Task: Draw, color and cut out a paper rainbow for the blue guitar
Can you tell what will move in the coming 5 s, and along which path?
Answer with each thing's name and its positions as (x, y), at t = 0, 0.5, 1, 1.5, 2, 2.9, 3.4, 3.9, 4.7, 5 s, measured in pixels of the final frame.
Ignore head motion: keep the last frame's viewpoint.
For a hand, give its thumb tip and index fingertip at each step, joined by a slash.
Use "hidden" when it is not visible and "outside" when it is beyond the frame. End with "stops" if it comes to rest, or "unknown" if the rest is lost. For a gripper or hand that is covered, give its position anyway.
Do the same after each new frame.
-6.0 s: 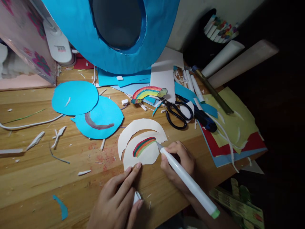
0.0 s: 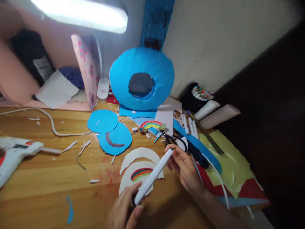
white marker with dark end: (153, 176) (155, 194) (198, 168) (164, 180) (165, 180) (167, 180) (167, 182) (165, 182) (167, 178) (169, 177)
white marker cap: (139, 198) (134, 227) outside (131, 221) stops
right hand: (173, 149)/(167, 150) (139, 214)/(144, 209) (181, 158)/(182, 163) (138, 176)/(143, 182) (136, 175)/(144, 183) (139, 175)/(146, 183) (139, 175)/(147, 183) (137, 176)/(144, 183) (140, 170)/(146, 177) (142, 168)/(148, 175)

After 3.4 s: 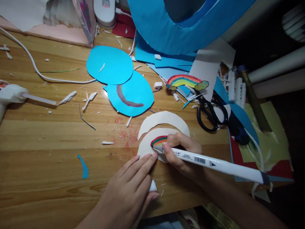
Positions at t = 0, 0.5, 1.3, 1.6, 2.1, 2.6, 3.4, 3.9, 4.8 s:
white marker with dark end: (213, 163) (208, 162) (212, 158) (214, 155) (221, 150) (225, 147) (208, 145) (215, 145) (223, 142)
white paper with rainbow drawing: (162, 139) (162, 139) (162, 138) (162, 138) (162, 138) (159, 150) (154, 151) (154, 151) (159, 149)
white marker cap: (152, 186) (153, 186) (153, 186) (153, 186) (153, 186) (173, 190) (170, 189) stops
left hand: (157, 190)/(159, 171) (157, 189)/(158, 173) (157, 188)/(159, 171) (157, 190)/(158, 171) (156, 190)/(156, 176) (179, 193)/(175, 174) (175, 193)/(175, 173) stops
right hand: (163, 144)/(174, 155) (159, 144)/(170, 154) (163, 138)/(173, 147) (166, 136)/(174, 145) (176, 131)/(183, 142) (179, 138)/(185, 145) (164, 142)/(177, 150) (170, 140)/(184, 149) (178, 140)/(191, 150)

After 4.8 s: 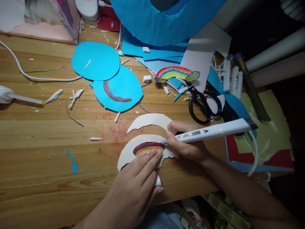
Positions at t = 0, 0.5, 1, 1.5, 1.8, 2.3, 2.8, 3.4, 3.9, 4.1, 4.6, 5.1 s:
white marker with dark end: (209, 132) (211, 131) (208, 131) (207, 131) (206, 131) (255, 153) (193, 200) (202, 199) (196, 182) (194, 183) (201, 181) (209, 178)
white paper with rainbow drawing: (148, 143) (148, 143) (148, 143) (148, 143) (148, 143) (152, 147) (153, 146) (154, 139) stops
white marker cap: (158, 181) (158, 181) (158, 181) (158, 181) (158, 181) (149, 216) (134, 192) (141, 190) stops
left hand: (162, 184)/(165, 164) (160, 185)/(164, 166) (160, 185)/(164, 165) (161, 184)/(165, 166) (160, 184)/(165, 166) (153, 214)/(148, 200) (137, 192)/(135, 184) (146, 195)/(144, 182) (147, 194)/(143, 182) stops
right hand: (166, 133)/(179, 142) (169, 134)/(183, 142) (169, 137)/(183, 143) (167, 139)/(182, 145) (167, 140)/(181, 147) (196, 135)/(198, 140) (151, 164)/(154, 172) (159, 161)/(163, 160) (155, 154)/(160, 165) (154, 154)/(159, 165) (159, 152)/(164, 161) (167, 148)/(171, 159)

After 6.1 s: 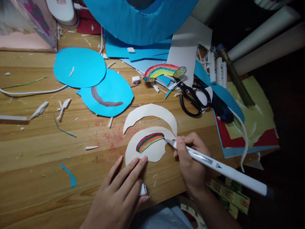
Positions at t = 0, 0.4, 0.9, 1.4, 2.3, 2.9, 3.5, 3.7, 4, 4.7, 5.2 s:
white marker with dark end: (219, 167) (192, 169) (186, 173) (178, 174) (192, 169) (199, 168) (218, 145) (218, 145) (218, 146) (229, 147) (227, 151)
white marker cap: (143, 190) (143, 191) (139, 195) (130, 199) (131, 198) (130, 197) (175, 192) (174, 174) stops
left hand: (145, 188)/(146, 179) (145, 191)/(144, 182) (141, 196)/(139, 186) (130, 199)/(131, 186) (129, 197)/(131, 185) (130, 195)/(132, 185) (178, 196)/(168, 181) (177, 176)/(172, 165) (176, 173)/(171, 165) (176, 174)/(170, 166) (178, 175)/(173, 163)
right hand: (179, 137)/(183, 151) (150, 155)/(155, 161) (146, 152)/(149, 161) (139, 158)/(143, 165) (151, 154)/(158, 166) (157, 149)/(162, 163) (175, 135)/(178, 138) (175, 132)/(179, 141) (175, 133)/(179, 143) (184, 130)/(184, 140) (181, 135)/(187, 146)

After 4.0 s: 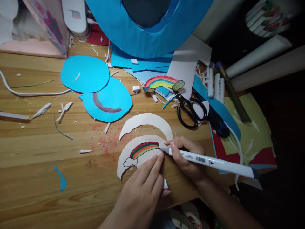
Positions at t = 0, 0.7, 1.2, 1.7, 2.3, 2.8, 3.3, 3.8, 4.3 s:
white marker with dark end: (210, 162) (221, 163) (218, 168) (210, 172) (216, 167) (214, 165) (226, 164) (178, 176) (174, 177)
white marker cap: (165, 184) (166, 184) (167, 186) (167, 187) (167, 187) (167, 187) (168, 209) (121, 212) (120, 207)
left hand: (167, 185)/(163, 176) (167, 186)/(162, 177) (168, 188)/(165, 174) (172, 191)/(167, 176) (171, 192)/(166, 177) (171, 190)/(167, 175) (175, 220)/(163, 196) (123, 212)/(123, 200) (121, 205)/(125, 193)
right hand: (170, 144)/(173, 154) (178, 141)/(178, 152) (175, 146)/(180, 158) (168, 149)/(175, 162) (173, 145)/(178, 155) (173, 144)/(174, 152) (188, 152)/(181, 152) (134, 169)/(144, 175) (136, 163)/(144, 174)

